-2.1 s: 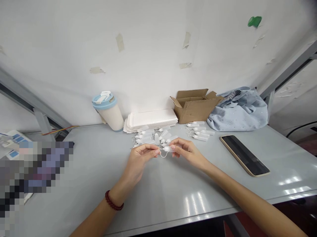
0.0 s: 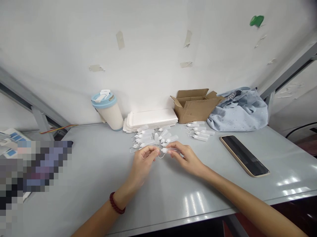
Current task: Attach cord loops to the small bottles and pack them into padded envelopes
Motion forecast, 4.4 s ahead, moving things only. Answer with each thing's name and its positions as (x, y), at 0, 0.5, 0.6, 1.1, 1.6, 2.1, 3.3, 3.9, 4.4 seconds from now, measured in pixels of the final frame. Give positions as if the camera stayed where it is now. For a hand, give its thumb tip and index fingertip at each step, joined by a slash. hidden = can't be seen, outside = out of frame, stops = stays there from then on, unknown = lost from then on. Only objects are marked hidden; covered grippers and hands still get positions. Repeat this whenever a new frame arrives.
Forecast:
small translucent bottle with white cap and cord: (167, 150) (166, 151) (168, 150) (173, 135) (172, 139) stops
small translucent bottle with white cap and cord: (201, 138) (201, 138) (201, 138) (201, 138) (201, 138) (201, 138) (169, 151) stops
left hand: (159, 150)/(160, 154) (162, 152)/(163, 153) (164, 153)/(164, 151) (155, 146)/(151, 140) (154, 146)/(147, 138) (155, 148)/(150, 140) (163, 155)/(165, 152) (160, 149)/(163, 155) (163, 152)/(166, 156)
right hand: (169, 151)/(165, 149) (168, 151)/(165, 150) (169, 151)/(166, 149) (178, 135)/(178, 134) (175, 135)/(171, 126) (198, 129)/(196, 129) (171, 154)/(167, 150) (172, 152)/(169, 147) (172, 154)/(167, 149)

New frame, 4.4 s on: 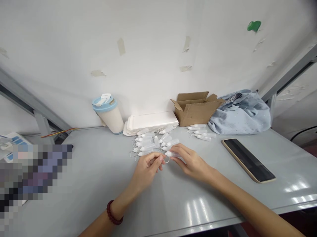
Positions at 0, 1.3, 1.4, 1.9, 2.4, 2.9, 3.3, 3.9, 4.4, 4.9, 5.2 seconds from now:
small translucent bottle with white cap and cord: (171, 154) (171, 157) (172, 155) (171, 158) (172, 147) (173, 142) stops
small translucent bottle with white cap and cord: (204, 138) (204, 138) (204, 138) (204, 138) (204, 138) (204, 138) (204, 138) (203, 138) (203, 138) (194, 138) (178, 151)
left hand: (163, 156)/(167, 160) (165, 161)/(169, 164) (163, 159)/(167, 159) (162, 161)/(164, 166) (156, 151)/(158, 153) (150, 147)/(152, 147) (151, 148)/(152, 146) (151, 148)/(151, 145) (151, 148)/(151, 145) (153, 150)/(154, 148) (157, 151)/(158, 150)
right hand: (173, 159)/(168, 153) (174, 158)/(169, 158) (174, 157)/(169, 155) (173, 161)/(169, 160) (176, 148)/(173, 144) (176, 134)/(179, 133) (171, 139)/(171, 136) (186, 132)/(182, 130) (202, 137)/(203, 135) (192, 141)/(190, 138) (179, 152)/(174, 151)

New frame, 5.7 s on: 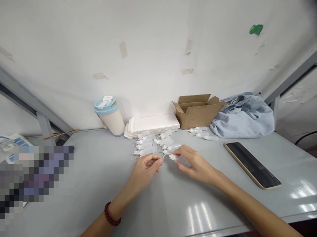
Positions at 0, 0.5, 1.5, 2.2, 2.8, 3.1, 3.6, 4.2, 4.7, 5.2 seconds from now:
small translucent bottle with white cap and cord: (176, 158) (173, 163) (172, 162) (172, 163) (173, 161) (170, 154) (166, 153) (166, 164) (167, 166) (166, 160)
small translucent bottle with white cap and cord: (211, 138) (211, 138) (211, 138) (211, 138) (211, 138) (211, 138) (211, 138) (211, 138) (210, 139) (199, 139)
left hand: (163, 159)/(164, 163) (161, 156)/(163, 164) (162, 157)/(163, 165) (165, 161)/(165, 171) (164, 158)/(164, 168) (158, 153)/(160, 158) (159, 156)/(161, 159) (160, 157)/(162, 160) (163, 160)/(165, 164) (166, 165)/(168, 160)
right hand: (177, 162)/(172, 157) (174, 167)/(169, 162) (174, 167)/(168, 161) (174, 167)/(166, 165) (173, 166)/(167, 159) (177, 158)/(172, 151) (172, 154)/(168, 150) (186, 142)/(182, 142) (214, 140)/(208, 138) (195, 141)/(193, 138)

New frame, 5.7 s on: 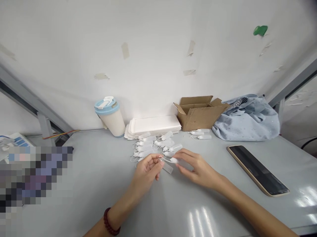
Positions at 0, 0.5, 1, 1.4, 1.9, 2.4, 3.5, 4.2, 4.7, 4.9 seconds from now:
small translucent bottle with white cap and cord: (177, 161) (175, 161) (174, 163) (174, 165) (174, 170) (173, 170) (173, 158) hidden hidden hidden
left hand: (164, 161)/(164, 158) (165, 162)/(168, 163) (165, 162)/(167, 165) (165, 163)/(168, 169) (167, 170)/(169, 176) (167, 170)/(168, 176) (153, 153)/(155, 155) (155, 154)/(158, 156) stops
right hand: (179, 165)/(171, 159) (178, 166)/(170, 159) (177, 168)/(169, 162) (177, 169)/(170, 167) (182, 171)/(171, 172) (176, 173)/(170, 173) (172, 163)/(168, 156) (166, 172)/(161, 159) (169, 165)/(164, 161) (168, 167)/(164, 162)

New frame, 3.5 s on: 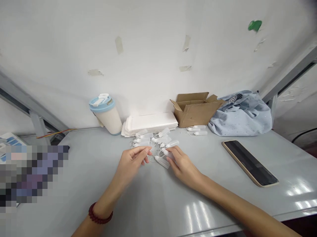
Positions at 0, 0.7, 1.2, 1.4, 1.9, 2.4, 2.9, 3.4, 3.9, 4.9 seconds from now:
small translucent bottle with white cap and cord: (201, 133) (201, 133) (201, 133) (201, 133) (201, 133) (193, 136) (174, 150) (171, 156) (170, 157) (169, 161)
left hand: (149, 149)/(152, 152) (151, 150)/(154, 151) (152, 151)/(155, 153) (153, 151)/(156, 153) (153, 152)/(156, 154) (155, 154)/(158, 156) (158, 155)/(160, 155) (159, 156)/(162, 164) (159, 156)/(162, 165) (161, 160)/(162, 170)
right hand: (169, 158)/(164, 152) (162, 167)/(158, 155) (166, 161)/(161, 157) (165, 162)/(161, 158) (205, 134)/(197, 132) (192, 139)/(190, 136) (177, 149)/(171, 151) (174, 155)/(167, 158) (173, 156)/(167, 159) (169, 163)/(165, 162)

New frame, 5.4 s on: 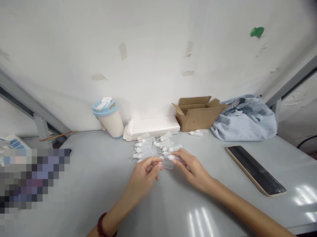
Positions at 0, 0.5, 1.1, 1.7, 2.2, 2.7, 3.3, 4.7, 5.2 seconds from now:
small translucent bottle with white cap and cord: (174, 158) (165, 154) (167, 155) (167, 155) hidden hidden hidden hidden hidden
small translucent bottle with white cap and cord: (196, 134) (196, 134) (195, 135) (185, 141) (174, 157) (172, 158) (172, 159) (173, 160) (173, 163)
left hand: (161, 164)/(163, 161) (151, 155)/(152, 154) (154, 158)/(156, 158) (156, 159)/(158, 159) (161, 162)/(161, 164) (161, 161)/(162, 167) (161, 162)/(162, 168) (162, 163)/(163, 170) (163, 165)/(164, 173)
right hand: (175, 160)/(169, 156) (169, 154)/(164, 145) (197, 137)/(193, 134) (190, 139)/(186, 141) (179, 152)/(174, 154) (177, 155)/(171, 156) (177, 155)/(171, 156) (178, 156)/(173, 157) (178, 159)/(175, 165)

